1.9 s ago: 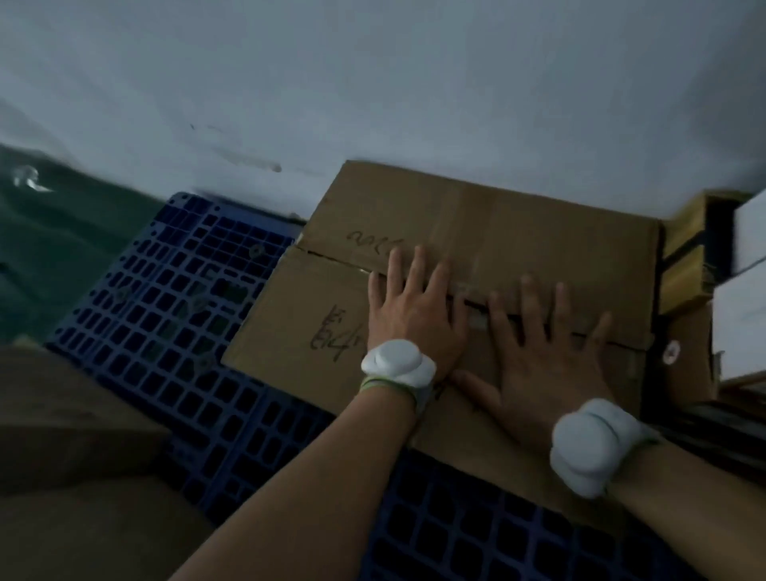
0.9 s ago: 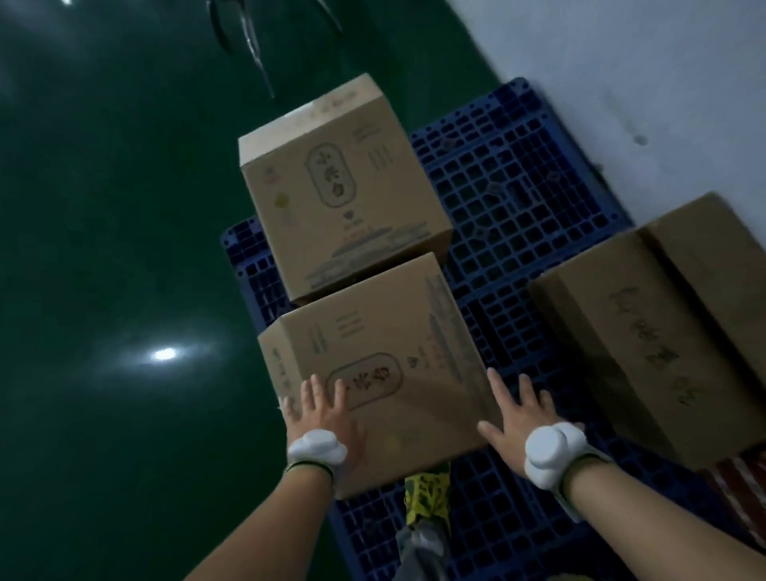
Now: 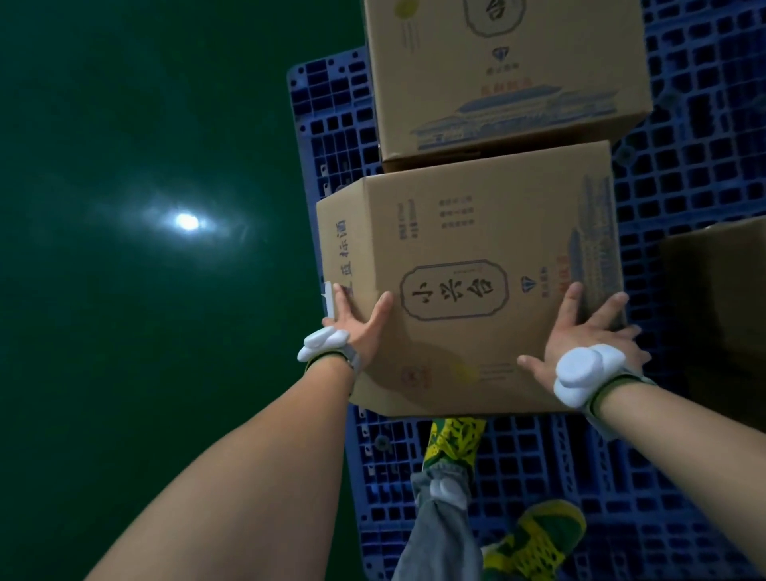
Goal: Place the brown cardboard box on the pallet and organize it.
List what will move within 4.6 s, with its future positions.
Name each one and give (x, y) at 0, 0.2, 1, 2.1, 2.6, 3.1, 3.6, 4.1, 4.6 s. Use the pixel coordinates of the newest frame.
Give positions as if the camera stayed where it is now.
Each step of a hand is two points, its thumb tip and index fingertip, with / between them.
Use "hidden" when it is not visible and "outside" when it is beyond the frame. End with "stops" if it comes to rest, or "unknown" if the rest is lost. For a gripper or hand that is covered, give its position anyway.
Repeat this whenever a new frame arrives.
brown printed cardboard box: (473, 281) (475, 282) (561, 294) (604, 280) (664, 333) (620, 307) (614, 303) (694, 351) outside
left hand: (390, 293)/(334, 280) (374, 292)/(320, 287) (447, 355)/(433, 387) (443, 348)/(416, 335) (591, 363)/(557, 296) (648, 404)/(634, 337) (621, 323)/(510, 243) (724, 372)/(515, 333) unknown
right hand: (520, 356)/(583, 283) (524, 354)/(583, 280) (551, 331)/(578, 293) outside outside (643, 364)/(650, 330) (667, 369)/(737, 368) outside unknown

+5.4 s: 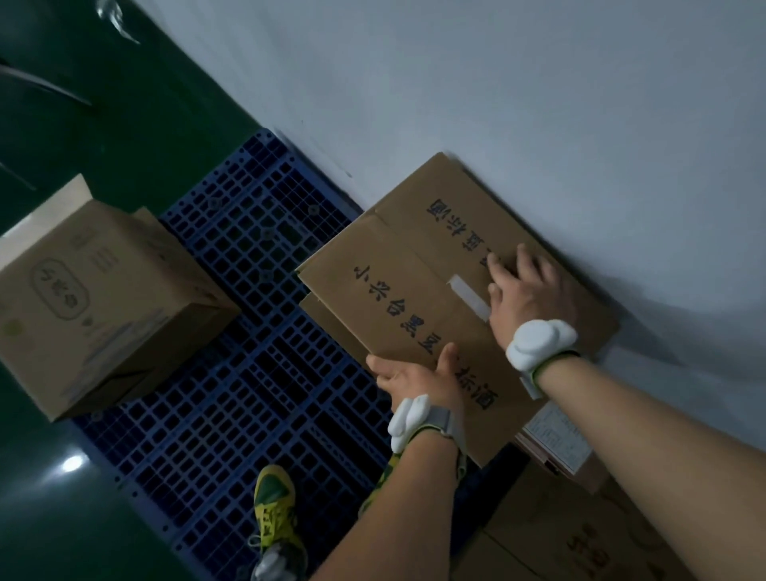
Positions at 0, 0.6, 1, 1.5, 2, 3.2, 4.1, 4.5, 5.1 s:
brown printed cardboard box: (455, 300) (468, 309) (488, 300) stops
brown printed cardboard box: (102, 305) (102, 305) (102, 305) (102, 305) (99, 297) (144, 223) (157, 233) (161, 239) (220, 249)
left hand: (448, 340)/(366, 360) (387, 356)/(324, 349) (132, 350)/(98, 328) outside outside outside outside (32, 216)/(5, 207) (101, 235)/(79, 218)
right hand: (494, 287)/(495, 255) (471, 264)/(476, 232) (174, 298)/(180, 252) outside outside (87, 180)/(118, 203) (76, 232)/(74, 198) (70, 233)/(131, 185) (154, 225)/(209, 230)

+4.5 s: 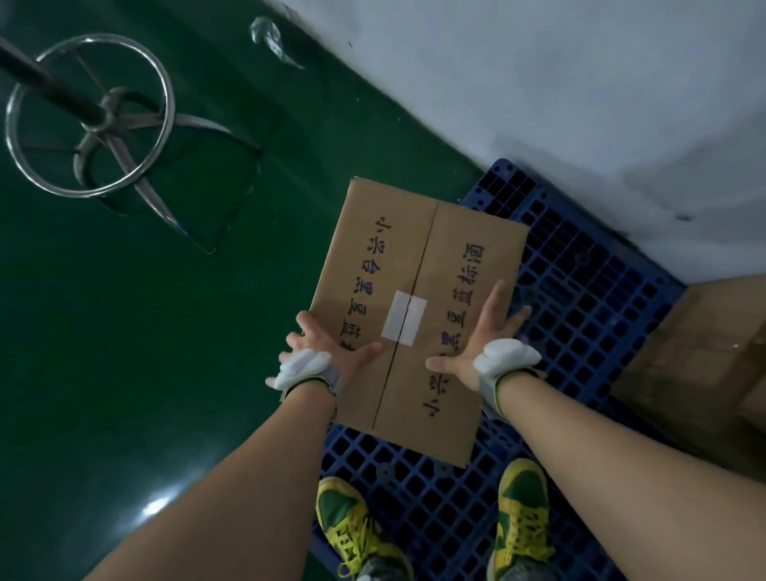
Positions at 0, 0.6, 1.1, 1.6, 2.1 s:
brown printed cardboard box: (413, 317) (494, 325) (542, 354) (644, 284) (643, 282)
left hand: (388, 345)/(313, 324) (503, 370)/(415, 332) (559, 375)/(502, 376) (653, 306)/(630, 286) (635, 301)/(558, 309)
right hand: (426, 361)/(504, 284) (573, 347)/(622, 340) (680, 430)/(641, 478) (749, 386)/(702, 428) (745, 378)/(693, 382)

